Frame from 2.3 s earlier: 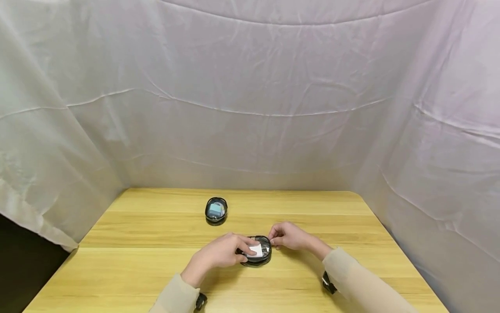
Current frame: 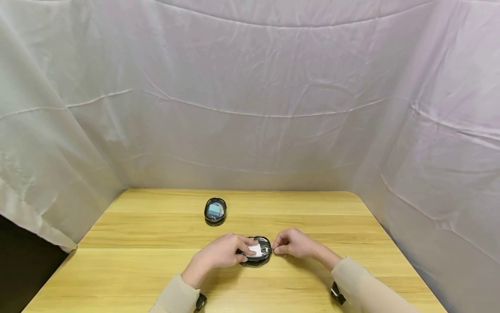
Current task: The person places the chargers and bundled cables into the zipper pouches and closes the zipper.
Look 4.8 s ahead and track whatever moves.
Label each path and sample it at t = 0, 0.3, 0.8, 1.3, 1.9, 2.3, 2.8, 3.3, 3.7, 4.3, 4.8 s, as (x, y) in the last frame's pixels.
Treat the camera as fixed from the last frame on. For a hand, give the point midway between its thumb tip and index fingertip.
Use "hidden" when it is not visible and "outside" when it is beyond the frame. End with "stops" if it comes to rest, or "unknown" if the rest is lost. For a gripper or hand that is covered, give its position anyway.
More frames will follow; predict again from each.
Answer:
right hand: (276, 252) (277, 253) (276, 253) (273, 247) (266, 241) (265, 242) (267, 243) (267, 243) (269, 246) stops

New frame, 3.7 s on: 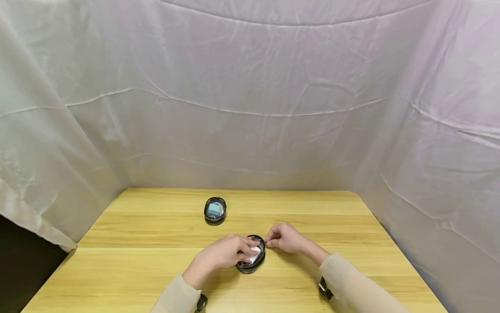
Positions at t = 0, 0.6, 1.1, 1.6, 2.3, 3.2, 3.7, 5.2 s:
right hand: (268, 245) (271, 248) (269, 247) (263, 242) (259, 242) (261, 244) (262, 245) (266, 250)

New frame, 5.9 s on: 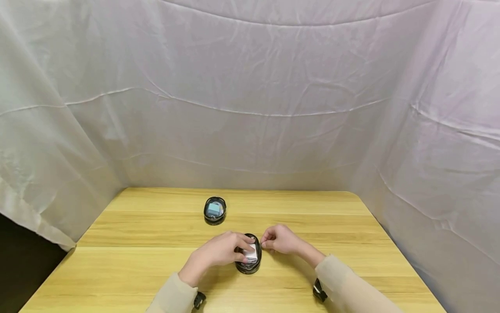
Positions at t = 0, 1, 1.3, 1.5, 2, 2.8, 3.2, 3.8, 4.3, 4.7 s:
right hand: (263, 246) (261, 245) (262, 245) (262, 245) (263, 247) (265, 249) (265, 251) (266, 252) stops

